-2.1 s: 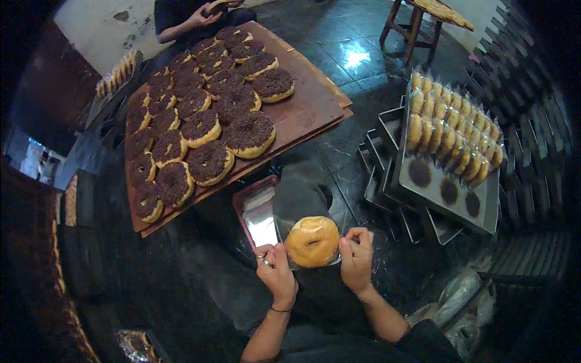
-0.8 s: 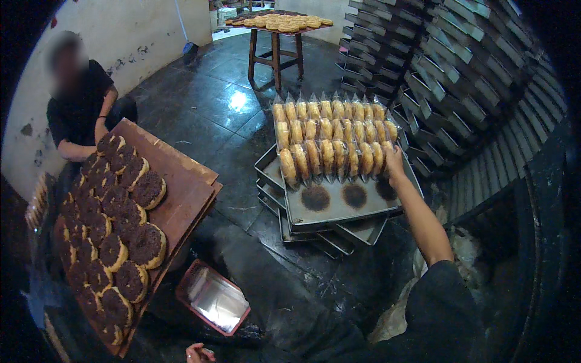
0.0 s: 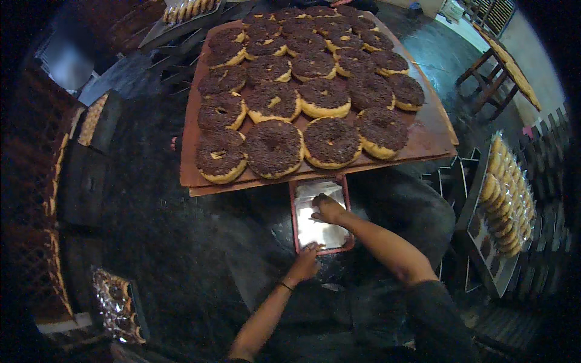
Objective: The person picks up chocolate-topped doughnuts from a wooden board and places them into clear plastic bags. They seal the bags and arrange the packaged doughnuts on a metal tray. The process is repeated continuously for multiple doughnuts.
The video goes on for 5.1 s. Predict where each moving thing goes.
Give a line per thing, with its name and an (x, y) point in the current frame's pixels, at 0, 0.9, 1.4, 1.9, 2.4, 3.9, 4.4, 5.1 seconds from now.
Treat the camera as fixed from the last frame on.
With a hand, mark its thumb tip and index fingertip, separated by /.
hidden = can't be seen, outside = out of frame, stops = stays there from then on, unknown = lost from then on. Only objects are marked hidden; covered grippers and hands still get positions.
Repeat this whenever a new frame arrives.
chocolate-topped doughnut: (381, 132) (381, 132) (381, 132) (381, 132) (381, 132) (299, 232) (310, 234) (378, 276)
clear plastic bag: hidden hidden (344, 262) (337, 284) (268, 245) (299, 256) (313, 252) (390, 272)
left hand: (323, 257)/(324, 246) (316, 263)/(314, 254) (276, 214)/(307, 202) (306, 314)/(313, 242) (229, 245)/(243, 230) (261, 255)/(303, 216) (278, 239)/(321, 219) (362, 268)/(363, 258)
right hand: (314, 225)/(316, 211) (308, 223)/(307, 213) (353, 281)/(330, 272) (326, 311)/(324, 270) (387, 166)/(425, 129) (332, 313)/(320, 302) (347, 315)/(346, 304) (421, 257)/(415, 260)

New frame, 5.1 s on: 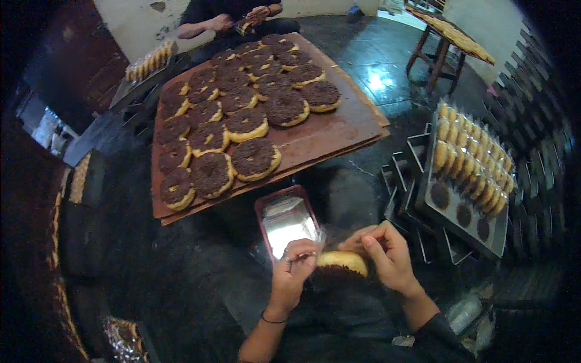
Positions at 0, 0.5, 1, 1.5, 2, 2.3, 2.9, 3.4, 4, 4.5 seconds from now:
chocolate-topped doughnut: (340, 268) (350, 273) (348, 242) (350, 260) (527, 234) (504, 208) (506, 208) (501, 210) (508, 210) (503, 213)
clear plastic bag: (339, 259) (346, 264) (344, 244) (342, 262) (529, 235) (506, 208) (507, 208) (502, 209) (508, 210) (503, 213)
left hand: (311, 259)/(312, 250) (330, 249)/(327, 241) (324, 268)/(312, 257) (315, 258)/(320, 254) (292, 251)/(294, 245) (276, 263)/(277, 258) (275, 266)/(276, 262) (262, 272)/(264, 269) (259, 268)/(264, 267) (284, 276)/(273, 261)
right hand: (366, 238)/(363, 242) (369, 248)/(370, 236) (371, 266)/(373, 266) (380, 271)/(371, 259) (525, 232)/(531, 232) (498, 205)/(507, 207) (500, 210)/(512, 208) (503, 207)/(506, 205) (511, 206)/(520, 205) (282, 232)/(282, 217)

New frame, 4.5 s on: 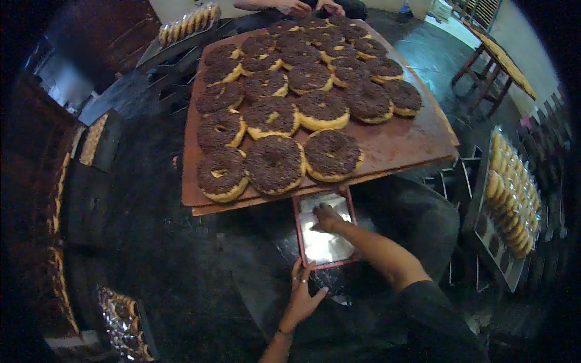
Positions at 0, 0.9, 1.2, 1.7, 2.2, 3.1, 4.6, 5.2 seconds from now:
clear plastic bag: hidden hidden hidden hidden (324, 232) (345, 285) (342, 287) (283, 251)
left hand: (319, 281)/(311, 264) (353, 287)/(353, 275) (356, 284)/(355, 274) (357, 281)/(358, 273) (324, 240)/(335, 234) (304, 279)/(307, 240) (286, 300)/(299, 246) (242, 258)/(272, 237)
right hand: (314, 229)/(315, 213) (319, 235)/(312, 218) (319, 231)/(316, 222) (323, 231)/(318, 224) (327, 229)/(325, 216) (372, 317)/(357, 299) (320, 315)/(301, 279) (327, 180)/(354, 110)

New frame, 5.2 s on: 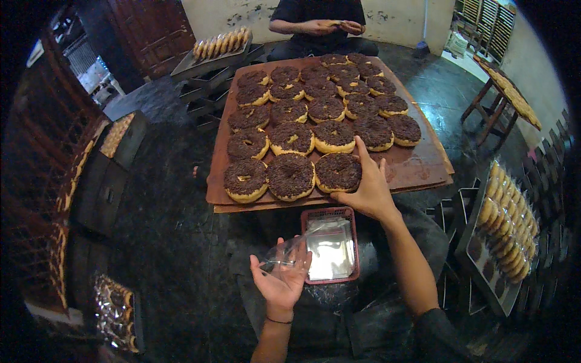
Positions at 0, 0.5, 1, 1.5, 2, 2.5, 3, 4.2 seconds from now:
chocolate-topped doughnut: (339, 173) (345, 257) (295, 269) (306, 248) (305, 257) (378, 289) (394, 303) (401, 298)
clear plastic bag: (289, 254) (294, 263) (305, 265) (298, 265) (302, 277) (396, 290) (417, 283) (422, 301)
left hand: (252, 256)/(281, 241) (237, 273)/(258, 234) (235, 281)/(267, 239) (264, 262)/(304, 231) (267, 257)/(310, 241) (324, 275)/(327, 261) (367, 281)/(368, 274) (360, 289)/(366, 284)
right hand: (333, 196)/(360, 139) (350, 285)/(363, 210) (324, 256)/(322, 244) (323, 318)/(317, 303) (360, 308)/(357, 306) (399, 276)/(398, 274) (415, 276)/(417, 272) (415, 310)/(405, 298)

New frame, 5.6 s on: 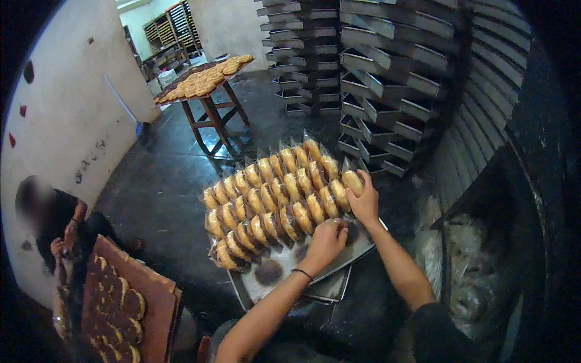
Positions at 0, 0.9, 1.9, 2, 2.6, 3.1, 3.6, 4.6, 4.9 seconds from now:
left hand: (344, 234)/(343, 225) (340, 192)/(342, 190) (187, 277)/(186, 262) (185, 285)/(183, 270) (243, 319)/(238, 304) (269, 309)/(267, 299) outside outside outside
right hand: (347, 189)/(360, 171) (352, 199)/(358, 180) (346, 187)/(363, 194) (347, 186)/(364, 193) (249, 273)/(248, 276) (291, 258)/(284, 253) outside outside outside

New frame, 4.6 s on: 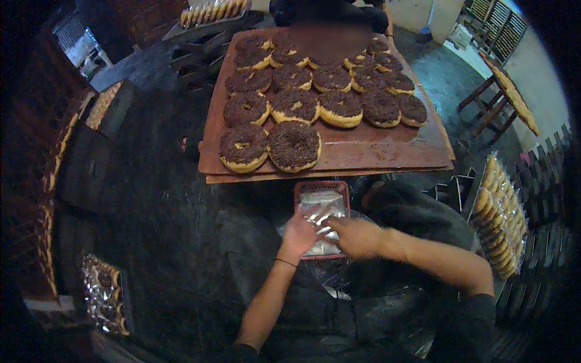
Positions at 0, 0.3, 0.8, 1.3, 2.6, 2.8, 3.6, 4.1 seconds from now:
chocolate-topped doughnut: (294, 146) (294, 146) (294, 146) (294, 146) (290, 238) (288, 248) (308, 239) (389, 269)
clear plastic bag: (322, 231) (353, 286) (344, 289) (270, 256) (307, 235) (288, 250) (301, 257) (388, 262)
left hand: (302, 210)/(320, 207) (326, 238)/(336, 199) (300, 283)/(316, 247) (222, 255)/(238, 228) (241, 250)/(265, 213) (240, 258)/(270, 232) (270, 233)/(314, 217) (349, 255)/(362, 244)
right hand: (343, 247)/(326, 235) (362, 311)/(345, 292) (325, 313)/(313, 284) (303, 292)/(281, 265) (339, 250)/(345, 223) (307, 250)/(296, 231) (364, 276)/(358, 265) (419, 264)/(417, 262)

